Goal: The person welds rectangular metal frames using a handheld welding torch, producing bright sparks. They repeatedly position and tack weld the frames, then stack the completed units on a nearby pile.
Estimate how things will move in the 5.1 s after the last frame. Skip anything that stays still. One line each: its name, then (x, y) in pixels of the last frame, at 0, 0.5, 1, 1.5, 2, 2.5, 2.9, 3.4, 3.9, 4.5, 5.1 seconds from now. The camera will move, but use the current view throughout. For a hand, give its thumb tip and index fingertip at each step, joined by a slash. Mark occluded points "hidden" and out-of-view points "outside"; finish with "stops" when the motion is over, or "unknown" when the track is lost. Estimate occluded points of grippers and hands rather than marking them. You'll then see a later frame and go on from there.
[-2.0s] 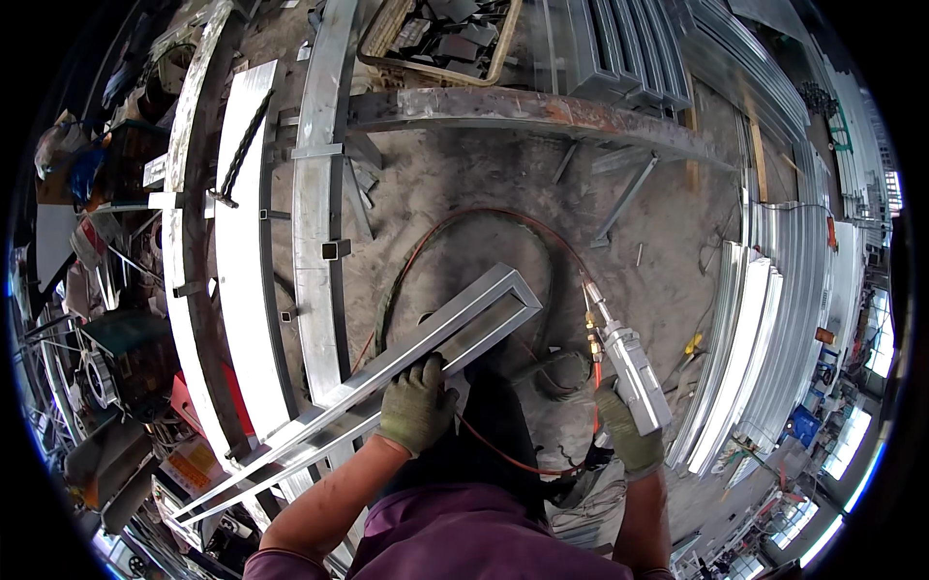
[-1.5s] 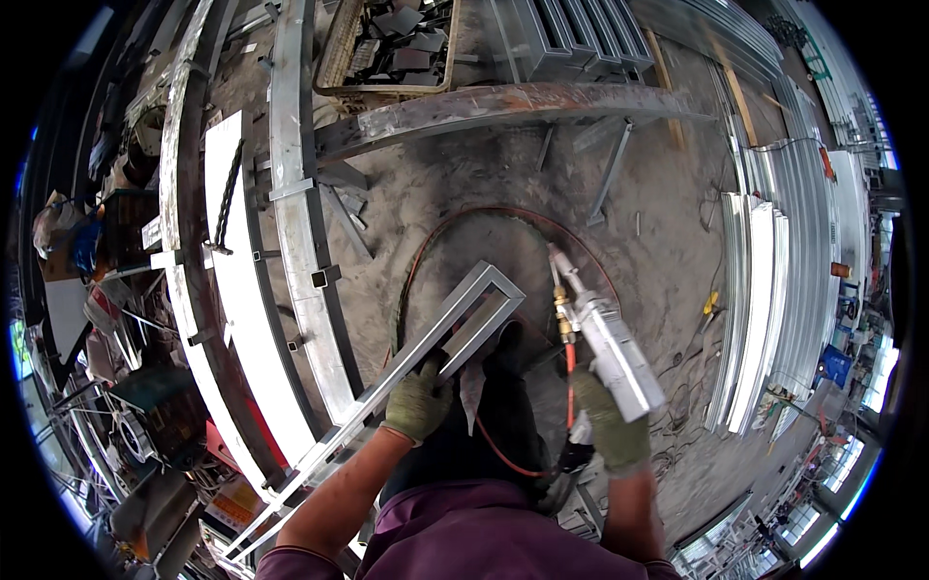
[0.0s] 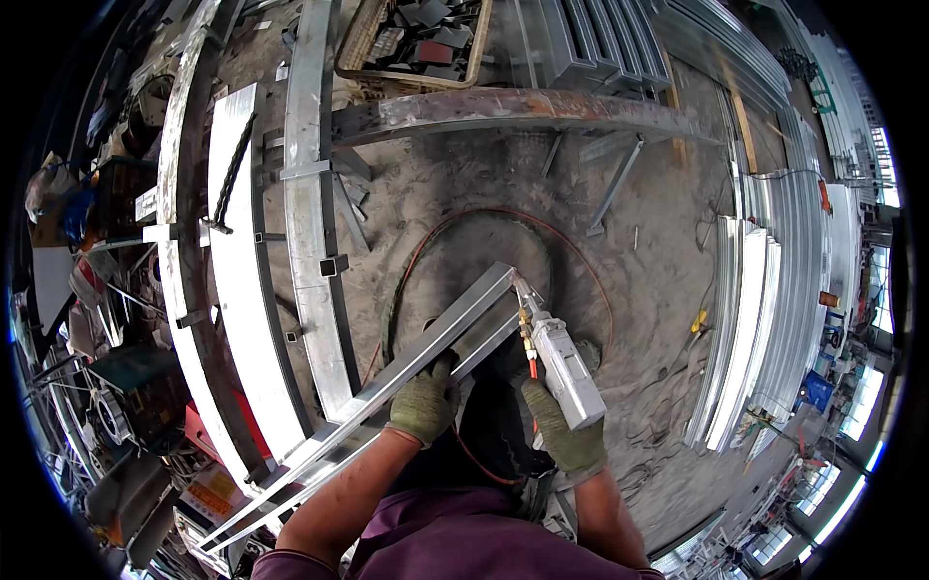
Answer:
long rectangular metal frame: (374, 403) (374, 403) (374, 401) (373, 400) (374, 400) (375, 401) (375, 401) (374, 403) (375, 402) (379, 396) (390, 386)
silver welding torch with hose: (563, 367) (566, 372) (563, 367) (562, 367) (561, 369) (560, 371) (561, 373) (559, 377) (559, 382) (553, 399) (640, 379)
right hand: (529, 396)/(543, 360) (530, 392)/(539, 389) (526, 391)/(538, 382) (525, 391)/(538, 383) (522, 394)/(535, 379) (523, 391)/(536, 384) (523, 395)/(536, 385) (522, 398)/(535, 385) (521, 403)/(535, 393) (521, 422)/(529, 417) (605, 399)/(610, 388)

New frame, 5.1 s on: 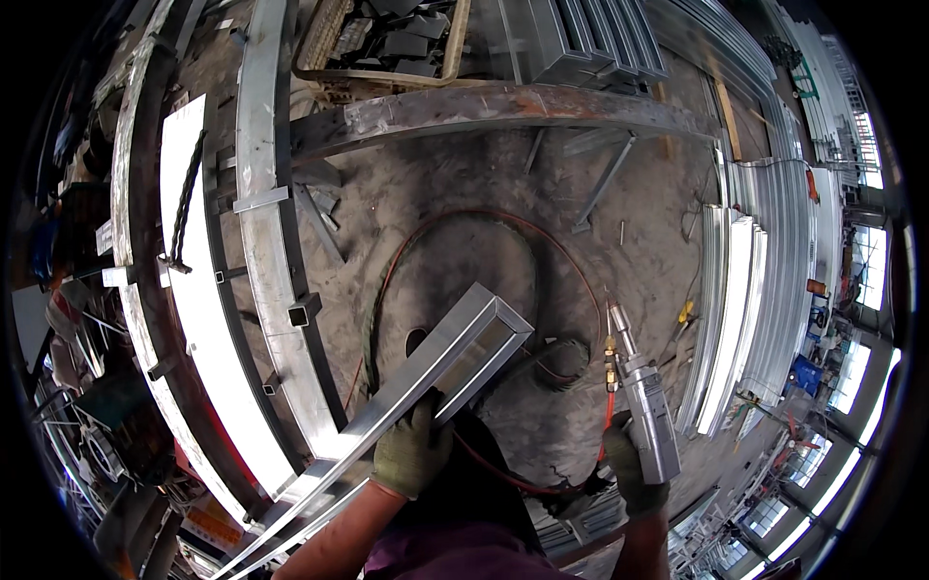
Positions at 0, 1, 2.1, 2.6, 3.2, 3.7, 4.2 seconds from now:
long rectangular metal frame: (380, 432) hidden hidden hidden (358, 462) stops
silver welding torch with hose: (646, 413) (613, 451) (689, 359) (605, 373) (373, 349) (419, 359) (379, 367)
hammer with long metal handle: hidden hidden hidden hidden hidden (585, 428) (591, 393)
left hand: (449, 427)/(435, 390) (565, 482)/(550, 477) (605, 379)/(599, 374) (532, 390)/(523, 398) (397, 405)/(378, 383) (426, 423)/(410, 401) (410, 411)/(397, 407)
right hand: (609, 436)/(614, 423) (574, 503)/(572, 487) (323, 562)/(315, 561) (416, 552)/(407, 553) (533, 530)/(530, 531) (591, 424)/(575, 426) (587, 366)/(576, 372)

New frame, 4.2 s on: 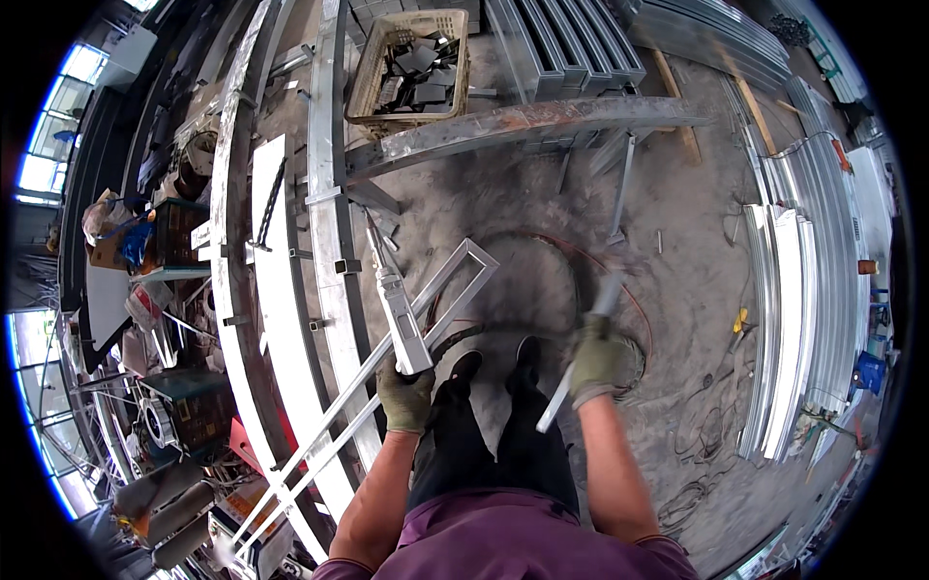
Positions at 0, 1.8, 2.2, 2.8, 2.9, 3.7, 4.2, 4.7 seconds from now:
silver welding torch with hose: (401, 319) (453, 316) (435, 358) (442, 363) stops
hammer with long metal handle: (585, 348) (615, 340) (568, 372) (559, 384) stops
left hand: (424, 360)/(413, 355) (446, 379)/(434, 327) (410, 412)/(412, 375) (415, 405)/(426, 378) (415, 408)/(428, 379) (418, 402)/(434, 375) stops
right hand: (576, 319)/(569, 328) (602, 345)/(598, 339) (554, 371)/(556, 376) (546, 383)/(545, 387) stops

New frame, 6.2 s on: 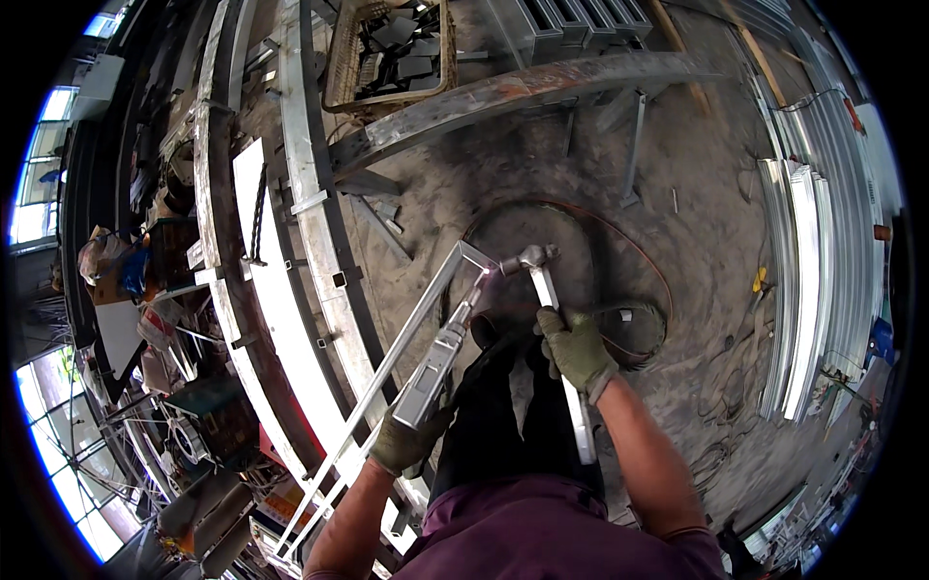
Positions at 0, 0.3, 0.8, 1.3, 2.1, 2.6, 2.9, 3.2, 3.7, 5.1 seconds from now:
silver welding torch with hose: (433, 370) (418, 368) (428, 364) (435, 361) (382, 347) (373, 357) (387, 357) (353, 395) (342, 496) (563, 149)
hammer with long metal handle: (560, 341) (617, 311) (537, 317) (528, 312) (554, 309) (540, 306) (516, 307) (389, 317) (315, 329) (287, 353)
left hand: (449, 415)/(445, 394) (445, 410)/(436, 389) (424, 429)/(416, 375) (423, 424)/(432, 377) (410, 380)/(401, 377) (409, 382)/(403, 373) (415, 383)/(400, 365) (386, 404)/(383, 400) (362, 472)/(361, 465) (370, 339)/(373, 346)
right hand: (565, 293)/(559, 315) (604, 280)/(593, 300) (523, 302)/(532, 309) (513, 292)/(529, 295) (554, 263)/(546, 286) (536, 267)/(528, 290) (506, 273)/(508, 281) (377, 314)/(376, 302) (300, 332)/(299, 291) (581, 191)/(567, 186)

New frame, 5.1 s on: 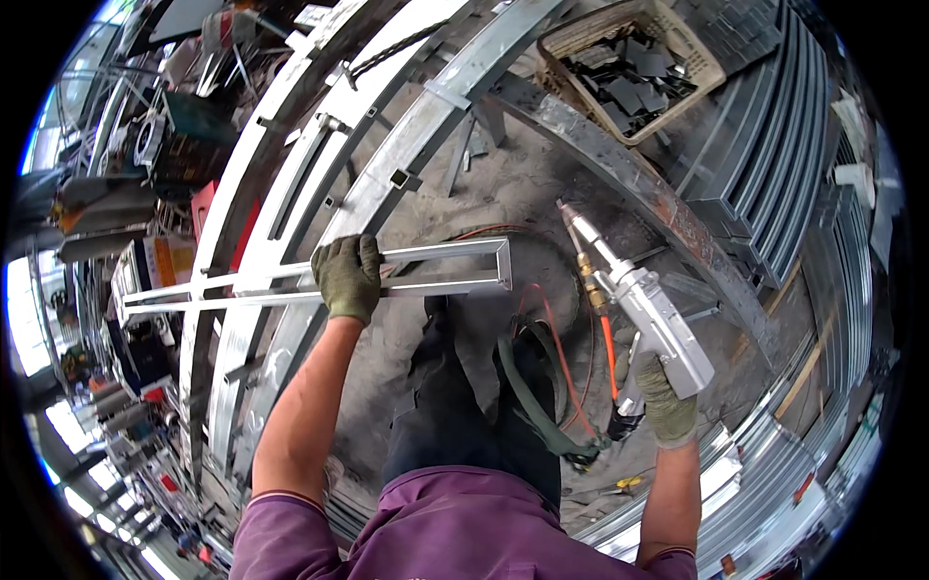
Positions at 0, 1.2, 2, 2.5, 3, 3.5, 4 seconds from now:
silver welding torch with hose: (656, 323) (609, 315) (608, 314) (614, 317) (617, 319) (621, 322) (605, 346)
right hand: (632, 362)/(627, 340) (608, 364)/(599, 345) (606, 361)/(596, 341) (612, 363)/(600, 345) (615, 366)/(604, 343) (623, 371)/(607, 347) (602, 381)/(609, 349)

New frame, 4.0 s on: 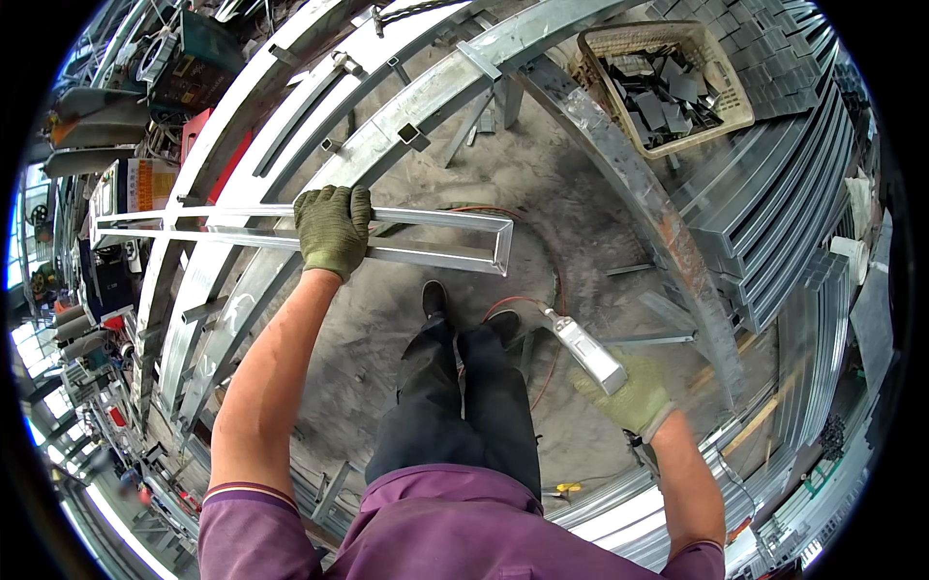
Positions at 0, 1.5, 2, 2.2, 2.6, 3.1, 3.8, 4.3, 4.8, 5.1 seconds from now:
silver welding torch with hose: (586, 351) (601, 329) (600, 327) (600, 327) (600, 328) (661, 345) (586, 386) (607, 369) (614, 343) (615, 332)
right hand: (577, 385)/(589, 355) (591, 376)/(586, 349) (590, 376)/(585, 349) (592, 373)/(585, 345) (589, 376)/(585, 347) (631, 387)/(638, 365) (562, 420)/(570, 398) (585, 413)/(590, 392) (600, 385)/(599, 361) (603, 371)/(599, 348)

